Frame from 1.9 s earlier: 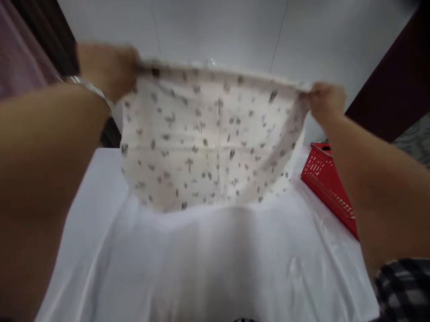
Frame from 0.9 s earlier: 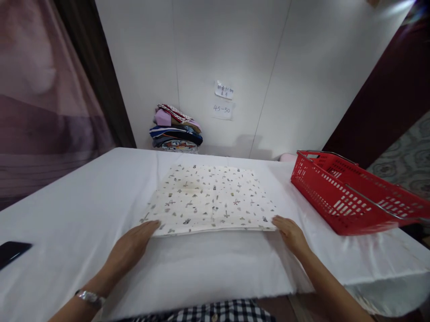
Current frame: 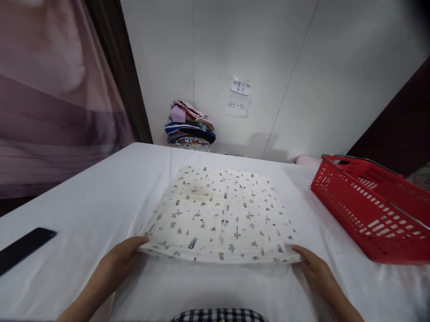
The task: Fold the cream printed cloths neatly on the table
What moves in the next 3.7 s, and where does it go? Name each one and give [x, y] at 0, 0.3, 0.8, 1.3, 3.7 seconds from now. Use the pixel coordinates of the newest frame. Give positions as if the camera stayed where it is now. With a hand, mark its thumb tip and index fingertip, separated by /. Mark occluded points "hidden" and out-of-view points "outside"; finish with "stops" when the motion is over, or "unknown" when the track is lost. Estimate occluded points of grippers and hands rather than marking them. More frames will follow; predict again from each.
left hand: [139, 251]/[146, 241] [139, 244]/[144, 238] [127, 254]/[136, 248] [140, 240]/[143, 241] [136, 240]/[138, 240]
right hand: [301, 260]/[293, 247] [302, 260]/[295, 250] [306, 263]/[301, 260] [305, 259]/[300, 256] [301, 265]/[295, 264]

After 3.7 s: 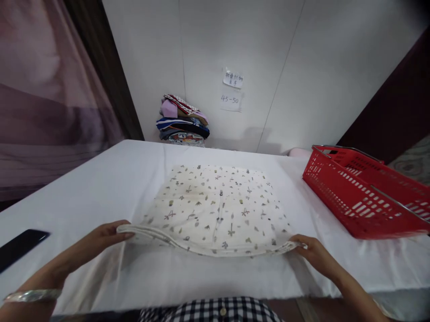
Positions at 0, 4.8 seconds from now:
cream printed cloth: [218, 203] [210, 197]
right hand: [293, 246]/[287, 246] [258, 167]/[259, 169]

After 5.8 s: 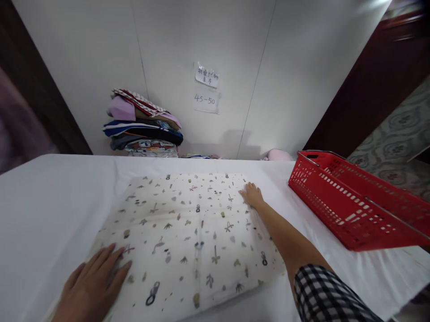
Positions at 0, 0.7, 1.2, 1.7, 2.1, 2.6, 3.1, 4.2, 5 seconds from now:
cream printed cloth: [188, 222] [195, 226] [196, 231] [195, 236] [198, 236] [199, 239] [202, 245] [210, 245] [209, 247]
right hand: [241, 193]/[244, 187] [246, 233]/[246, 220] [234, 257]/[233, 236] [223, 274]/[222, 249] [215, 310]/[209, 280] [215, 309]/[209, 283] outside/[168, 313] outside [171, 315]/outside

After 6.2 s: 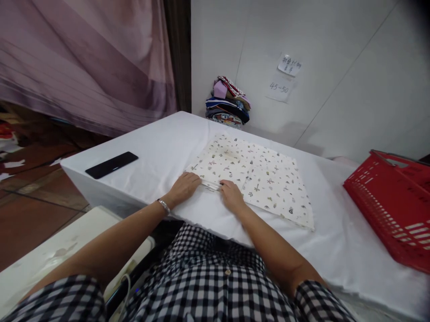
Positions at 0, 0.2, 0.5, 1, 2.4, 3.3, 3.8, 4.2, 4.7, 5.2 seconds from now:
cream printed cloth: [253, 173] [253, 173] [252, 174] [254, 175] [254, 174] [252, 174] [250, 172] [247, 168] stops
left hand: [199, 184]/[200, 186] [198, 186]/[199, 188] [196, 185]/[198, 187] [189, 181]/[190, 183] [181, 179]/[186, 178] [190, 179]/[186, 180] [185, 178]/[185, 179] stops
right hand: [222, 190]/[217, 189] [221, 191]/[217, 191] [220, 192]/[215, 186] [218, 192]/[214, 190] [223, 192]/[214, 192] [214, 181]/[213, 174] [215, 170]/[215, 165] [214, 164]/[213, 159] [221, 149]/[222, 148] [223, 145]/[226, 143]

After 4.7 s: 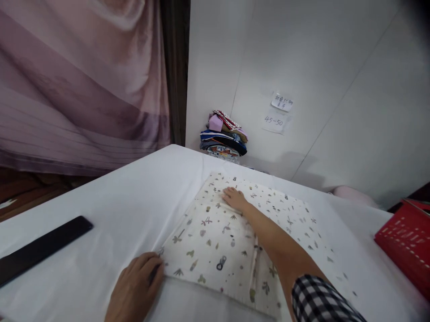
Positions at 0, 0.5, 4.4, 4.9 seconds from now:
cream printed cloth: [254, 226] [252, 225] [243, 219] [251, 226]
right hand: [220, 198]/[221, 193] [223, 191]/[225, 185] [302, 230]/[302, 222] [347, 296]/[339, 275]

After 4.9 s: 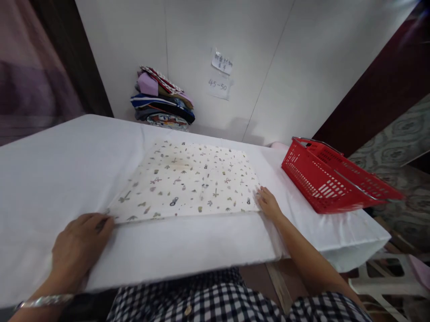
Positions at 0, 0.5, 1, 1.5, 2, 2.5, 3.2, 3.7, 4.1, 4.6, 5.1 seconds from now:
left hand: [111, 216]/[109, 220] [178, 219]/[180, 215] [185, 213]/[185, 213] [183, 212]/[184, 215] [184, 210]/[185, 209] [192, 212]/[197, 211] [197, 211]/[198, 213] stops
right hand: [258, 197]/[256, 190] [228, 213]/[223, 209] [224, 213]/[219, 210] [225, 210]/[220, 210] [225, 208]/[221, 208] [223, 209]/[218, 208] [218, 204]/[212, 203] [218, 211]/[210, 210] [213, 202]/[209, 206] [199, 193]/[195, 191] [196, 180]/[195, 176]

